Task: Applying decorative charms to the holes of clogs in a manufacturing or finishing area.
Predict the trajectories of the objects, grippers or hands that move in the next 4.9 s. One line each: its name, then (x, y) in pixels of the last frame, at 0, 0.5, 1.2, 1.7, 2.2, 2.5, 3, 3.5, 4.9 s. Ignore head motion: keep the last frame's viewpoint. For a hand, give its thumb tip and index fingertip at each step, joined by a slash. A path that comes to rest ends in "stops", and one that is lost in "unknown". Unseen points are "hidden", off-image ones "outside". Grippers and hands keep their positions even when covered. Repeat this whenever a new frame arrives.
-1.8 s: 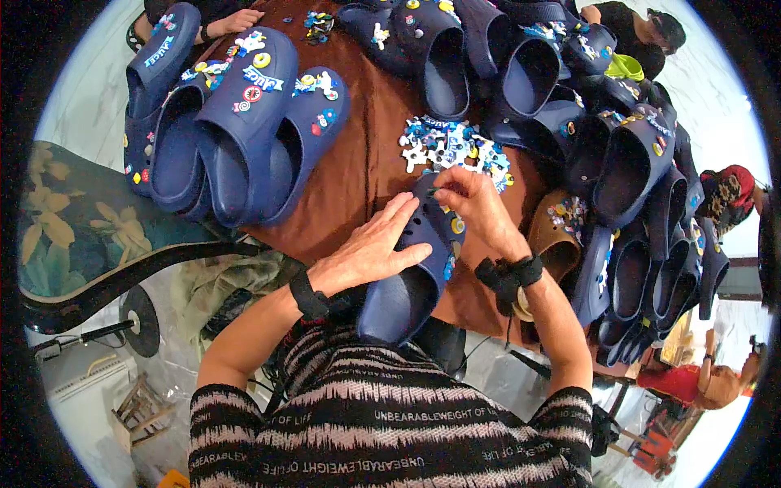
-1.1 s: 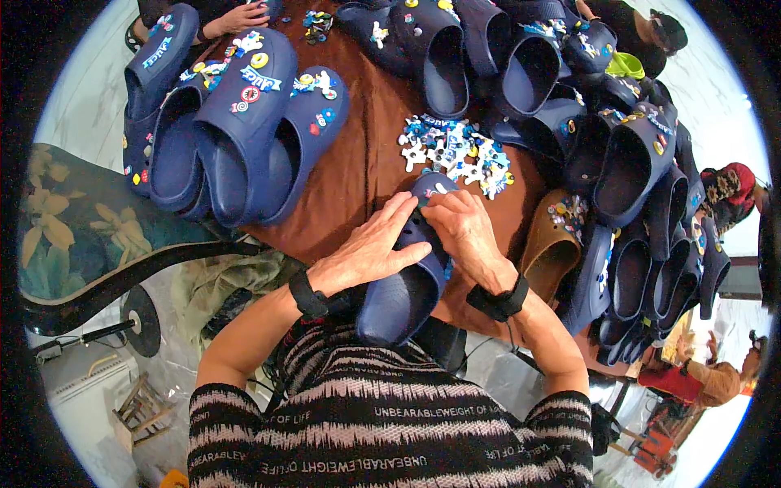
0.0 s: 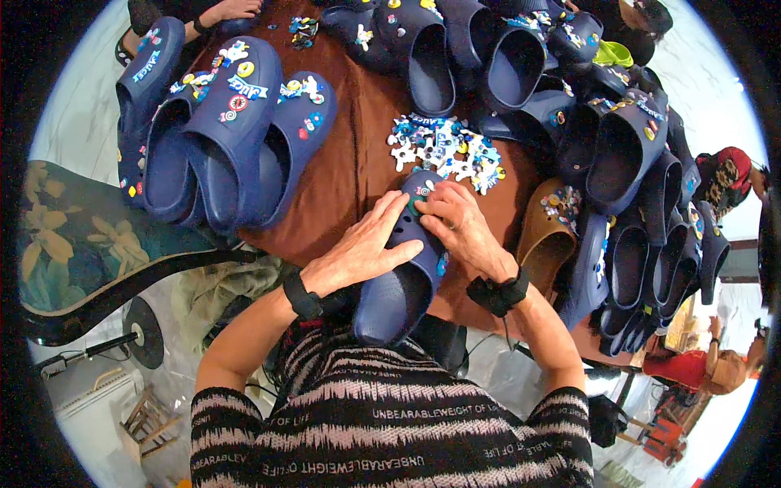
blue and white Alice banner charm: hidden hidden (448, 140) (417, 213) (398, 217) (387, 214) (391, 215) (414, 218) (404, 215)
right hand: (424, 221)/(421, 210) (450, 141)/(453, 134) (462, 131)/(464, 136) (441, 216)/(439, 205) (420, 227)/(420, 214) (421, 229)/(418, 219) (421, 231)/(415, 226) (442, 236)/(425, 215) (484, 143)/(491, 143)

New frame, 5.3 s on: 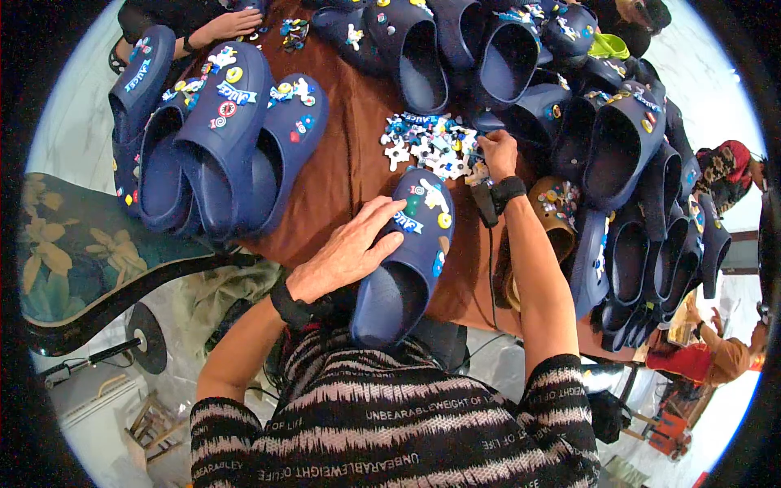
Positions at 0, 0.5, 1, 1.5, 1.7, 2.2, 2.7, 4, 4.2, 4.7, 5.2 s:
navy blue clog: (404, 255) (402, 255) (398, 260) (398, 259) (398, 261) (405, 255) (345, 199) (166, 127) (174, 116) (166, 115) (166, 115)
small blue charm: hidden (465, 147) (398, 224) (397, 227) (397, 228) (397, 231) (397, 231) hidden hidden hidden hidden
left hand: (398, 238)/(400, 205) (396, 240)/(397, 210) (379, 226)/(385, 197) (377, 228)/(386, 199) (377, 228)/(386, 199) (390, 274)/(389, 215) (310, 206)/(309, 152) (123, 151)/(111, 108) (134, 160)/(125, 109) (415, 285)/(433, 268) (421, 290)/(435, 276)
right hand: (479, 138)/(485, 139) (469, 150)/(466, 146) (409, 231)/(406, 218) (406, 241)/(396, 234) (408, 241)/(397, 235) (439, 246)/(432, 231) (435, 266)/(431, 249) (390, 271)/(387, 262) (401, 258)/(399, 249) (504, 195)/(508, 183) (619, 168)/(635, 173)

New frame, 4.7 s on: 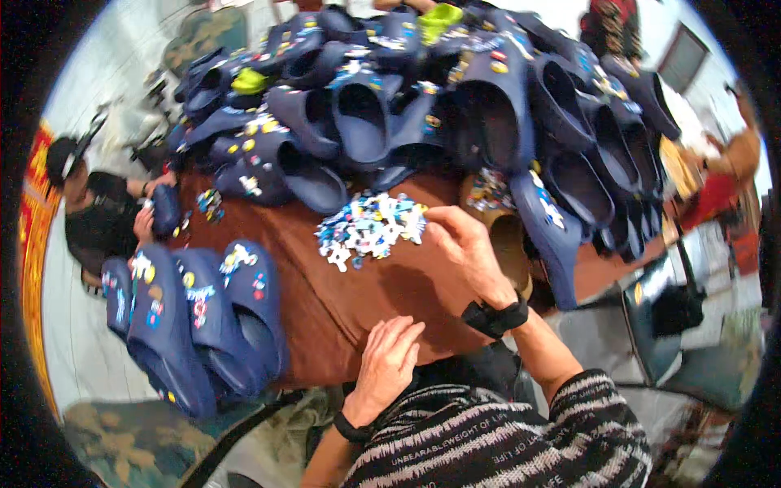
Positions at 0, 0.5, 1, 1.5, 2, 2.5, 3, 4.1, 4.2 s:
navy blue clog: (493, 100) (493, 100) (428, 192) (377, 337) (388, 330) stops
blue and white Alice lettering charm: (487, 45) (487, 45) (487, 45) (487, 45) (386, 277) (386, 277) (380, 239) hidden hidden
left hand: (413, 346)/(417, 325) (421, 346)/(425, 328) (389, 332)/(370, 300) (356, 355)/(342, 317) (370, 341)/(354, 304) (379, 338)/(387, 304) (374, 340)/(360, 293) (369, 316)/(357, 294) (369, 316)/(357, 294)
right hand: (428, 233)/(427, 220) (513, 122)/(528, 112) (481, 234)/(487, 199) (417, 365)/(420, 347) (389, 289)/(393, 268) (386, 283)/(394, 271) (379, 251)/(379, 236) (372, 295)/(364, 286) (372, 295)/(364, 286)

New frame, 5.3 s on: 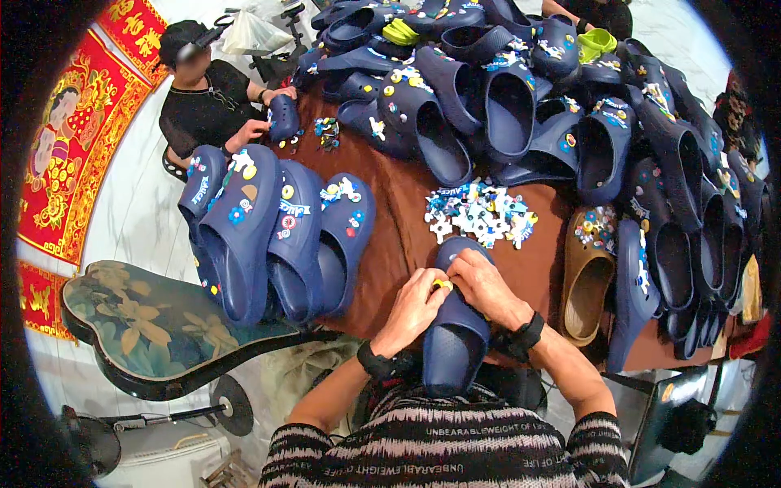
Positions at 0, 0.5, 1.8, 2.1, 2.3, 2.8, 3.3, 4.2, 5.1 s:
round yellow charm: (487, 313) (487, 313) (487, 313) (487, 313) (487, 313) (487, 313) (487, 313) (490, 311) (505, 304)
left hand: (448, 289)/(443, 278) (445, 285)/(439, 277) (437, 271)/(430, 268) (443, 238)/(444, 220) (445, 268)/(450, 253) (454, 257)/(453, 248) (445, 234)/(451, 231) (467, 323)/(448, 273) (472, 320)/(449, 276)
right hand: (454, 280)/(453, 277) (461, 265)/(462, 260) (453, 264)/(456, 258) (480, 230)/(487, 224) (466, 290)/(473, 281) (476, 299)/(483, 289) (494, 258)/(501, 252) (483, 318)/(495, 311) (515, 292)/(507, 296)

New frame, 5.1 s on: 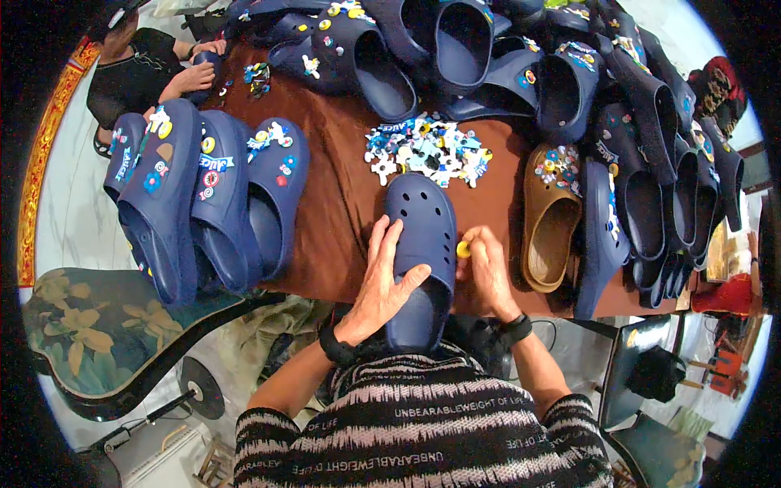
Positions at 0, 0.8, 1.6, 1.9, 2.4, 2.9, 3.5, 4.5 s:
round yellow charm: (463, 249) (455, 173) hidden hidden hidden hidden hidden hidden
blue and white Alice banner charm: hidden hidden hidden hidden hidden hidden (454, 148) (439, 213)
left hand: (427, 268)/(397, 221) (404, 277)/(399, 224) (423, 277)/(404, 223) (422, 276)/(405, 224) (422, 273)/(406, 225) stops
right hand: (471, 235)/(463, 240) (444, 180)/(453, 168) (433, 191)/(432, 185) (432, 197)/(442, 186) (431, 195)/(443, 185) (432, 157)/(438, 146) (449, 140)/(448, 139) (462, 225)/(451, 213)

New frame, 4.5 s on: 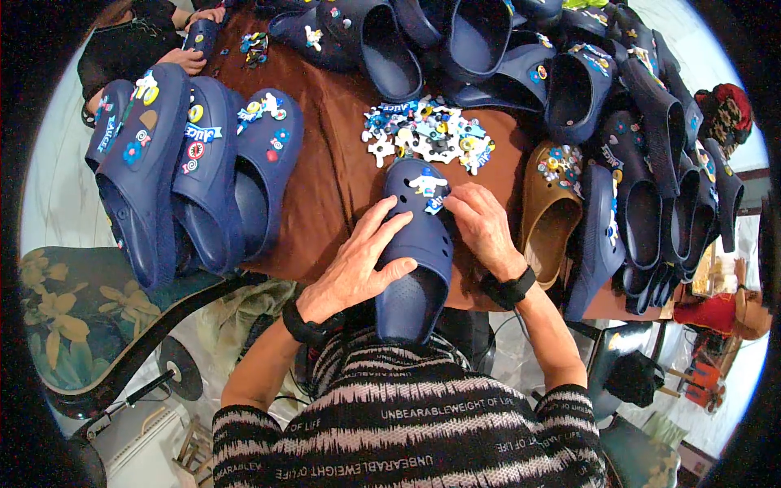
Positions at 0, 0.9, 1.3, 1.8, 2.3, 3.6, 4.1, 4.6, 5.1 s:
round yellow and black charm: hidden hidden hidden (468, 145) (462, 204) (451, 228) (450, 224) (460, 224) (452, 226)
right hand: (459, 215)/(449, 202) (468, 215)/(451, 199) (486, 162)/(485, 153) (472, 146)/(474, 139) (466, 202)/(465, 199) (455, 236)/(453, 223) (450, 235)/(452, 224) (464, 225)/(456, 223) (456, 237)/(456, 222)

